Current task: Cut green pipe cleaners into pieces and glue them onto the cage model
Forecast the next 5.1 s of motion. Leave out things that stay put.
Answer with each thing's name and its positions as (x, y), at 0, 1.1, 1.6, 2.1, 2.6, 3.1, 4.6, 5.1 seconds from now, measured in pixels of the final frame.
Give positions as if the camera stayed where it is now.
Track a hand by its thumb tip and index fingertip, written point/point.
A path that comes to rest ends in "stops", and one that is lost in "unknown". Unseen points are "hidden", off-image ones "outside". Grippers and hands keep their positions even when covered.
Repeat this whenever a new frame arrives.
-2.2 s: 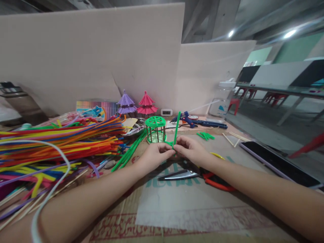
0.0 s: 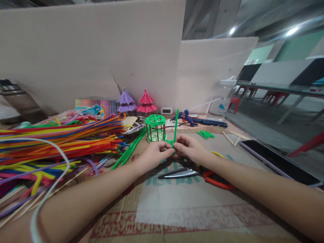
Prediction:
scissors with red and yellow handles: (197, 173) (197, 173) (197, 173) (197, 173) (197, 173) (197, 173) (197, 168) (201, 157)
right hand: (172, 144)/(176, 146) (174, 140)/(176, 146) (172, 143)/(177, 147) (171, 145)/(175, 145) (173, 141)/(176, 144) (173, 142)/(175, 144) (216, 173)/(194, 164) unknown

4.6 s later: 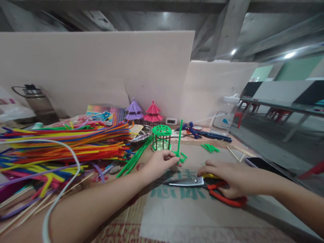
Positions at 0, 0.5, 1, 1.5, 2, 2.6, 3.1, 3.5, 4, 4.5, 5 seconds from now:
green pipe cleaner: (180, 139) (179, 139) (180, 138) (184, 139) (185, 139) (184, 140) (181, 146) (181, 146) (181, 146) (179, 141) (180, 139)
scissors with red and yellow handles: (204, 182) (207, 171) (211, 161) (210, 163) (210, 164) (210, 164) (210, 159) (205, 179) (201, 183) stops
left hand: (182, 159)/(178, 163) (182, 158)/(177, 162) (181, 158)/(178, 163) (182, 162)/(180, 165) (183, 162)/(181, 167) (183, 161)/(181, 166) (181, 159)/(179, 164) (174, 153)/(174, 148) (176, 152)/(176, 149) (179, 154)/(177, 158) (179, 155)/(178, 159)

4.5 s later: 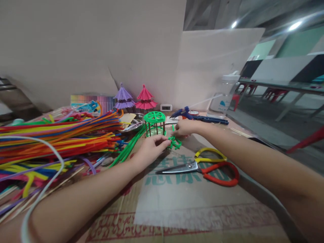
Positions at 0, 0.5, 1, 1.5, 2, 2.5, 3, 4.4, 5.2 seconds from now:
green pipe cleaner: (173, 128) (173, 125) (174, 128) (179, 130) (176, 130) (175, 130) (175, 130) (164, 131) (167, 130)
left hand: (172, 142)/(170, 146) (172, 142)/(172, 147) (174, 145)/(174, 149) (176, 146)/(176, 149) (174, 148)/(176, 149) (175, 147)/(176, 151) (175, 147)/(176, 151) (171, 139)/(168, 142) (173, 142)/(170, 145)
right hand: (172, 135)/(180, 138) (176, 133)/(178, 137) (173, 140)/(175, 144) (173, 140)/(178, 142) (172, 142)/(177, 143) (173, 140)/(176, 142) (172, 140)/(176, 142) (171, 147)/(172, 151) (172, 144)/(173, 148)

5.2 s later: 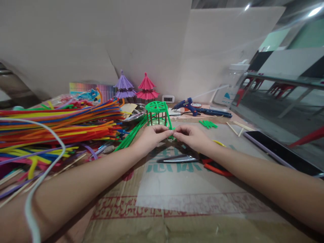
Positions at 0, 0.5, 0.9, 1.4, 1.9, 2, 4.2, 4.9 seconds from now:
green pipe cleaner: (169, 119) (168, 121) (169, 119) (171, 119) (171, 119) (171, 120) (176, 122) (175, 122)
scissors with red and yellow handles: (196, 159) (196, 159) (196, 159) (196, 159) (196, 159) (196, 159) hidden (205, 138)
left hand: (174, 132)/(171, 135) (173, 131)/(170, 135) (175, 133)/(171, 137) (175, 135)/(172, 139) (175, 135)/(172, 139) (175, 135)/(173, 139) (177, 140)/(175, 143) (177, 139)/(175, 142)
right hand: (173, 134)/(174, 138) (173, 133)/(177, 134) (172, 139)/(178, 135) (173, 140)/(180, 137) (181, 140)/(185, 138) (192, 143)/(193, 142) unknown

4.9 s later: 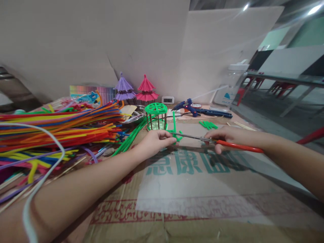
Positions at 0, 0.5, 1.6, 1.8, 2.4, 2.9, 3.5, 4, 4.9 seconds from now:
scissors with red and yellow handles: (206, 140) (204, 145) (194, 159) stops
left hand: (177, 140)/(175, 144) (170, 133)/(169, 133) (170, 131)/(170, 133) (171, 131)/(170, 132) (174, 133)/(175, 136) (175, 135)/(176, 139) (177, 138)/(175, 137) (176, 137)/(175, 141) (175, 137)/(175, 140)
right hand: (212, 150)/(209, 149) (211, 158)/(202, 147) (168, 125)/(176, 129) (169, 127)/(175, 128) (172, 127)/(175, 129) (171, 129)/(174, 131) stops

